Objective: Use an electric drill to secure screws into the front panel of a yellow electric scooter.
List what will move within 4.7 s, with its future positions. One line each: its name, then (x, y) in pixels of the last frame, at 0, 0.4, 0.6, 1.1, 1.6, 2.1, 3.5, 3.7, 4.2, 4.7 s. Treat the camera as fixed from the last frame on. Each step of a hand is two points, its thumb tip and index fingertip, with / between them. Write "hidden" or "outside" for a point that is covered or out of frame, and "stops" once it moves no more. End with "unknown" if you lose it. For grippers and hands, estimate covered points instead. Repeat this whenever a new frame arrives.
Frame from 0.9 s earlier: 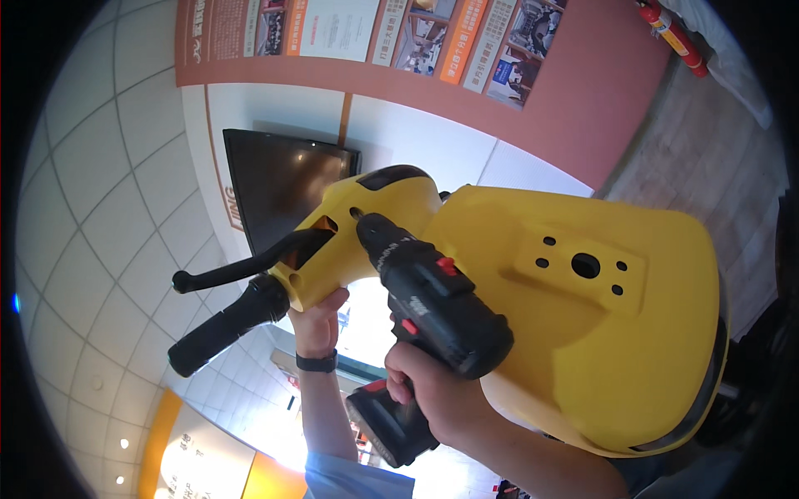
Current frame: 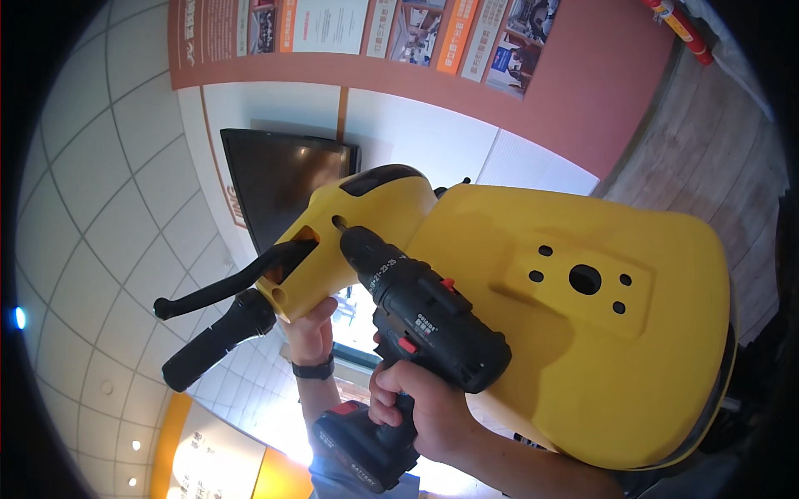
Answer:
right hand: (381, 371)/(394, 393) (377, 379)/(375, 368) (375, 374)/(381, 382) (372, 381)/(385, 397) (370, 382)/(383, 393) (373, 371)/(389, 391) (373, 332)/(371, 347) (380, 329)/(374, 337) (387, 330)/(389, 330) (384, 348)/(387, 354)

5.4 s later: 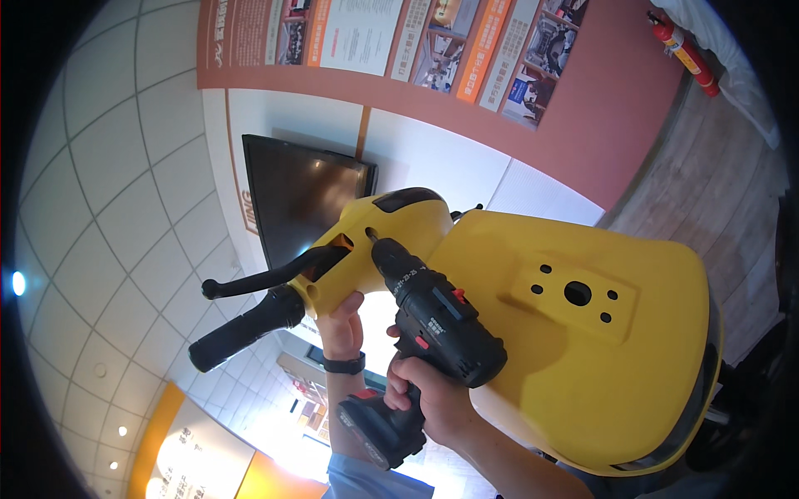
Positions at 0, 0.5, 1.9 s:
right hand: (396, 368)/(391, 336) (390, 373)/(386, 346) (390, 367)/(391, 359)

